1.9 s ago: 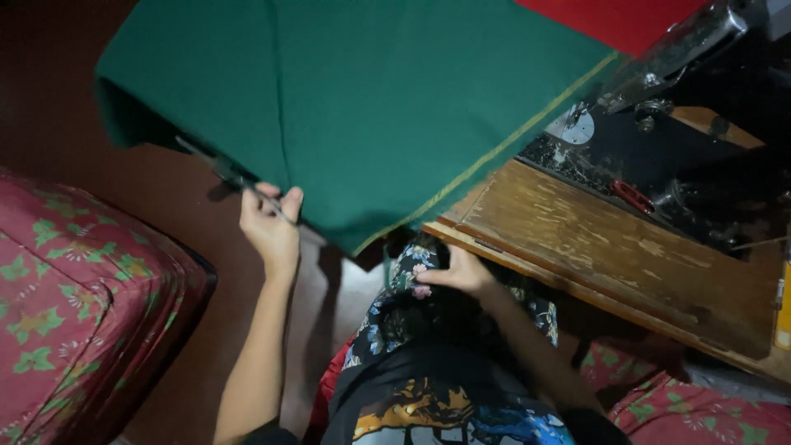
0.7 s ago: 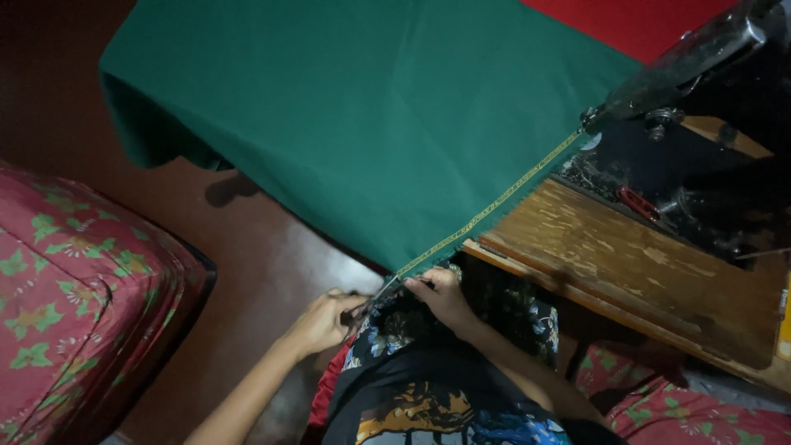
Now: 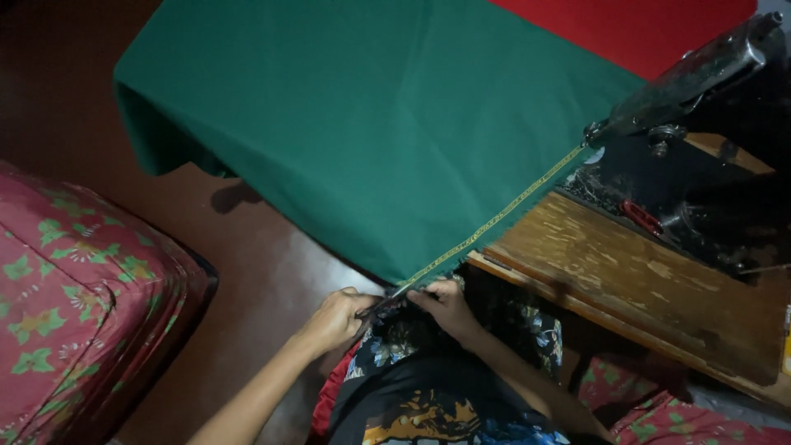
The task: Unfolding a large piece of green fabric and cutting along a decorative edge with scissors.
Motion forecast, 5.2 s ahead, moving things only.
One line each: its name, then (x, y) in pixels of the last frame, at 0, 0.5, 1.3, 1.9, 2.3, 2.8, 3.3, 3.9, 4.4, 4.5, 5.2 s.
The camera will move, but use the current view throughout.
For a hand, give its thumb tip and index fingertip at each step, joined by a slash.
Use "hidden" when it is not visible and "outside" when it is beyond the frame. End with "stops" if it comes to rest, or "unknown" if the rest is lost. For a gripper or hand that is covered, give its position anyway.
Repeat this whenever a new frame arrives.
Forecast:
metal scissors with black handles: (388, 299) (400, 294) (406, 289) (410, 285) (413, 281) (418, 275) (420, 274) (420, 271) (434, 261) (436, 259) (448, 255)
left hand: (367, 317)/(370, 317) (366, 319)/(385, 306) (374, 316)/(395, 296) (378, 311)/(397, 293) (380, 306)/(395, 295) (384, 301)/(396, 292) (387, 298)/(394, 295) (389, 295)/(393, 295) (399, 289)/(402, 286) (399, 289)/(402, 286) (410, 285)/(416, 277)
right hand: (406, 295)/(425, 311) (403, 292)/(425, 310) (403, 296)/(423, 313) (400, 299)/(418, 316) (401, 303)/(421, 318) (401, 309)/(413, 320) (399, 316)/(403, 319) (397, 319)/(402, 318) (396, 325)/(398, 323) stops

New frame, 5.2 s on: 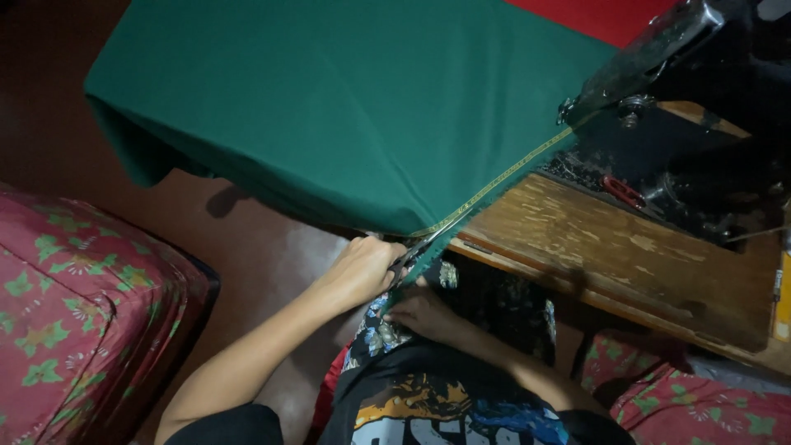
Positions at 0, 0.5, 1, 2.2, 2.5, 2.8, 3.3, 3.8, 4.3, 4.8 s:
green fabric with gold-lettered edge: (336, 108) (337, 107) (341, 107) (337, 104) (337, 101) (335, 105) (348, 131) stops
metal scissors with black handles: (426, 242) (433, 235) (438, 231) (400, 253) (211, 147) (210, 141) (153, 229) (312, 259) (371, 293) (378, 291)
left hand: (391, 274)/(396, 266) (402, 267)/(404, 259) (403, 265)/(403, 256) (364, 280)/(369, 259) (269, 151)/(244, 153) (265, 158)/(245, 158) (204, 233)/(188, 238) (282, 294)/(296, 273) (343, 317)/(365, 300) (351, 308)/(374, 294)
right hand: (383, 318)/(383, 315) (385, 322)/(384, 319) (382, 324)/(385, 328) (398, 335)/(404, 334) (399, 322)/(410, 328) (409, 324)/(415, 325) (424, 310)/(429, 288) (394, 280)/(411, 285) (391, 283)/(399, 297) (393, 289)/(401, 301)

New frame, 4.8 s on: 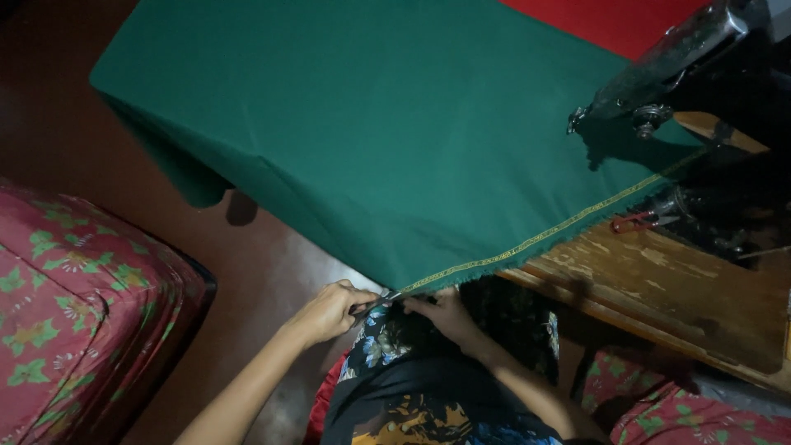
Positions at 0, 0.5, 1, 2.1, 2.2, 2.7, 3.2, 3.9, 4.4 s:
metal scissors with black handles: (382, 300) (386, 303) (394, 301) (405, 299) (405, 299) (412, 294) (419, 290) (427, 287) (433, 287)
left hand: (353, 316)/(378, 303) (360, 318)/(374, 310) (359, 318)/(383, 301) (375, 317)/(370, 318) (377, 319)/(370, 320) (376, 313)/(384, 311) (378, 309)/(401, 297) (389, 310)/(410, 297) (390, 306)/(408, 302)
right hand: (399, 298)/(406, 312) (402, 297)/(416, 313) (409, 303)/(409, 298) (403, 309)/(403, 313) (401, 308)/(402, 316) (397, 309)/(406, 318) (399, 310)/(403, 321) (398, 314)/(402, 318) (391, 309)/(406, 323)

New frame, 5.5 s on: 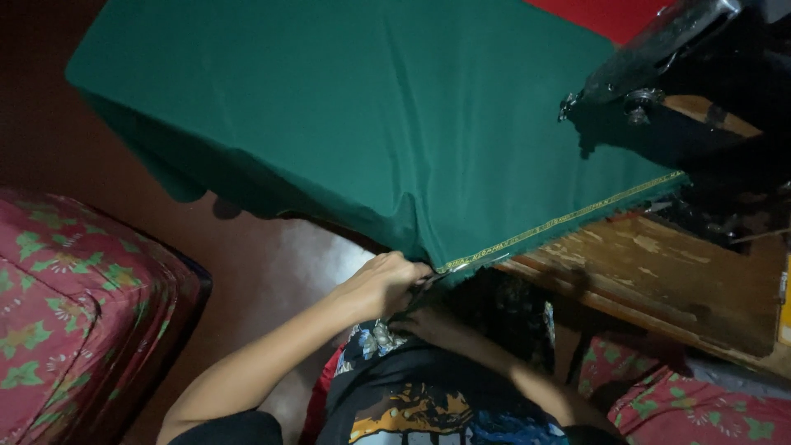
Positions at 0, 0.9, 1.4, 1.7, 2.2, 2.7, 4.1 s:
green fabric with gold-lettered edge: (351, 121) (351, 123) (352, 119) (357, 119) (365, 116) (371, 116) (380, 106)
metal scissors with black handles: (444, 274) (452, 276) (456, 275) (457, 270) (486, 261) (498, 260) (513, 262)
left hand: (407, 301)/(420, 289) (415, 295)/(423, 287) (415, 294)/(429, 286) (422, 290)/(430, 285) (445, 288)/(453, 279) (467, 290)/(470, 276) (470, 285)/(477, 280)
right hand: (383, 319)/(389, 316) (390, 332)/(391, 327) (392, 331)/(397, 334) (457, 314)/(463, 287) (539, 249)/(541, 259) (536, 252)/(533, 262) (532, 262)/(531, 275)

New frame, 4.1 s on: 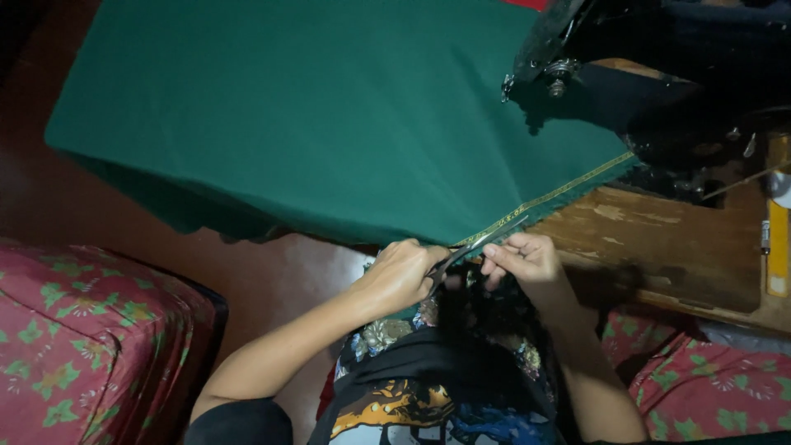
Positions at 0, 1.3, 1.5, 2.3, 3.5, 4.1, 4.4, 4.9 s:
metal scissors with black handles: (467, 250) (477, 248) (474, 247) (480, 243) (483, 245) stops
left hand: (428, 278)/(435, 273) (439, 283)/(450, 266) (442, 281)/(448, 267) (444, 282)/(456, 257) (466, 281)/(468, 266) (471, 280)/(467, 271) (471, 279)/(467, 270) (467, 277)/(460, 273)
right hand: (488, 247)/(490, 261) (527, 228)/(581, 172) (528, 224)/(583, 166) (514, 230)/(557, 177) (507, 237)/(566, 177) (506, 246)/(563, 187) (503, 249)/(563, 190) (509, 256)/(573, 196)

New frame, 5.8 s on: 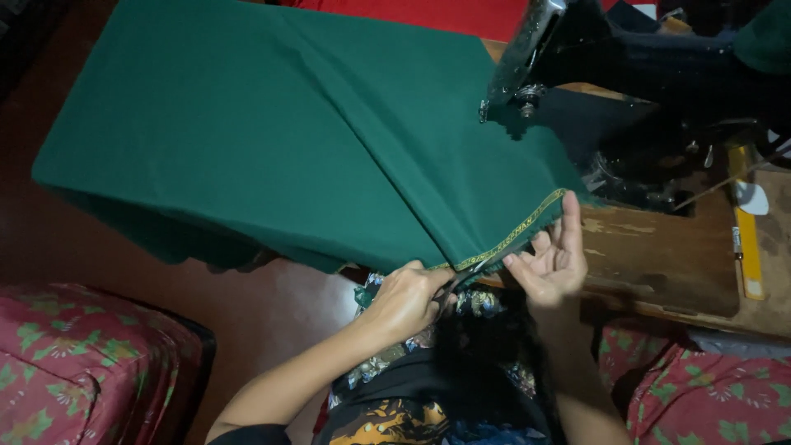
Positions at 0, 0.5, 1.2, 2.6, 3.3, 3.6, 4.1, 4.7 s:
metal scissors with black handles: (470, 273) (471, 273) (474, 268) (470, 276) (480, 282) stops
left hand: (437, 303)/(447, 286) (448, 302)/(448, 298) (457, 301)/(452, 294) (430, 308)/(444, 294) (458, 305)/(464, 293) (451, 314)/(467, 301) (450, 312)/(470, 295) (477, 303)/(468, 301)
right hand: (508, 255)/(574, 199) (502, 260)/(576, 198) (490, 267)/(562, 206) (522, 258)/(577, 202) (515, 266)/(583, 205) (514, 272)/(581, 212) (509, 280)/(573, 223) (498, 284)/(563, 222)

